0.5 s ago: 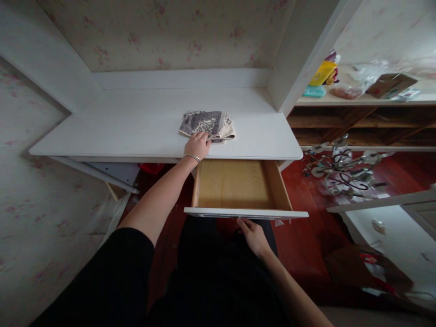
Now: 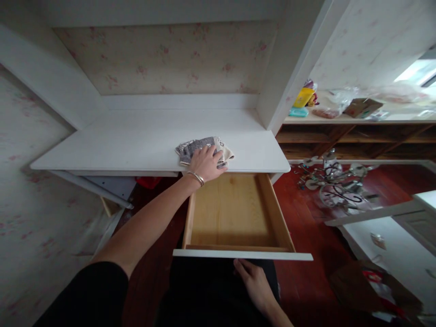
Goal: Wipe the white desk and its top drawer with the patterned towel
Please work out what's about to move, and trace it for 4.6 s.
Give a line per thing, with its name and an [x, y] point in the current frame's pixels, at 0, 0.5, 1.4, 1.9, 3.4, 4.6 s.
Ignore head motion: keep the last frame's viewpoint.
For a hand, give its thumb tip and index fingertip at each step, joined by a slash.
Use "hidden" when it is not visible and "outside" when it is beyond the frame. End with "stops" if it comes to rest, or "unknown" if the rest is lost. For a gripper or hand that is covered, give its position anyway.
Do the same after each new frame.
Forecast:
patterned grey and beige towel: [204, 153] [206, 159] [222, 197] [225, 203] [247, 195] [219, 217]
left hand: [226, 169]/[221, 154] [208, 173]/[222, 160] [221, 191]/[218, 183] [223, 196]/[220, 186] [257, 202]/[253, 190] [210, 242]/[224, 213]
right hand: [237, 259]/[233, 270] [238, 272]/[233, 279] [238, 271]/[233, 279] [238, 272]/[233, 278] [236, 270]/[231, 269] [236, 271]/[231, 270]

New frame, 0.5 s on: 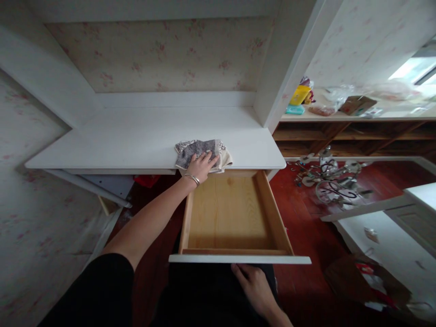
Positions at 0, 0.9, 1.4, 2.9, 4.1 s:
patterned grey and beige towel: [203, 155] [219, 193] [222, 199] [244, 191] [216, 213]
left hand: [205, 169]/[218, 156] [218, 188]/[215, 179] [220, 192]/[218, 183] [253, 197]/[250, 186] [208, 237]/[221, 209]
right hand: [234, 264]/[230, 272] [234, 263]/[230, 272] [234, 264]/[230, 271] [233, 263]/[228, 262] [232, 264]/[228, 263]

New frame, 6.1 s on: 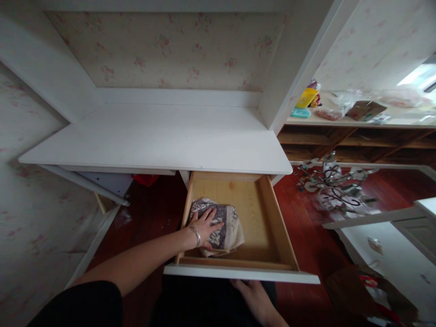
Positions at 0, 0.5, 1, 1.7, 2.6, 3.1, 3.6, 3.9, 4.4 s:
patterned grey and beige towel: [217, 226] [219, 198] [246, 198] [231, 230] [221, 195] [245, 198] [251, 232] [235, 230] [216, 218]
left hand: [214, 253]/[223, 224] [220, 216]/[226, 193] [252, 217]/[253, 194] [229, 255]/[238, 236] [217, 211]/[223, 195] [248, 216]/[250, 199] [251, 254]/[256, 238] [232, 256]/[239, 237] [205, 237]/[218, 219]

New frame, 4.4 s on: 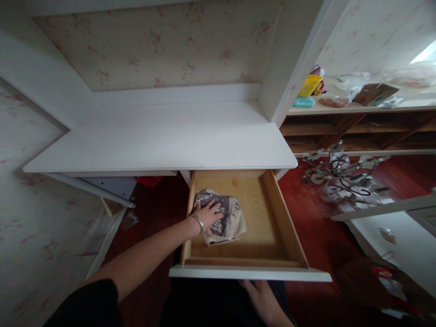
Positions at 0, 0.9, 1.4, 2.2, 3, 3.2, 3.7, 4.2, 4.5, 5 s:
patterned grey and beige towel: [220, 216] [251, 197] [243, 226] [224, 192] [252, 219] [252, 226] [221, 222] [229, 193] [249, 196] [254, 227]
left hand: [210, 237]/[222, 218] [254, 219]/[261, 200] [237, 253]/[252, 233] [225, 213]/[232, 190] [257, 247]/[266, 220] [254, 255]/[264, 231] [219, 248]/[227, 220] [232, 214]/[235, 193] [253, 218]/[257, 196] [252, 255]/[263, 234]
right hand: [241, 275]/[235, 276] [239, 274]/[234, 269] stops

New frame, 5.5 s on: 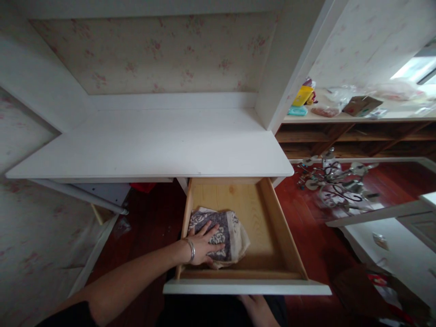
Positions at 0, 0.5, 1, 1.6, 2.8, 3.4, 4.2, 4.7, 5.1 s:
patterned grey and beige towel: [218, 236] [220, 202] [243, 202] [251, 237] [243, 205] [252, 238] [219, 228] [218, 238] [230, 237]
left hand: [214, 267]/[225, 247] [217, 225]/[226, 205] [243, 225]/[251, 205] [251, 268]/[261, 252] [246, 217]/[248, 201] [257, 265]/[262, 241] [217, 223]/[212, 209] [216, 218]/[209, 217] [224, 206]/[222, 213]

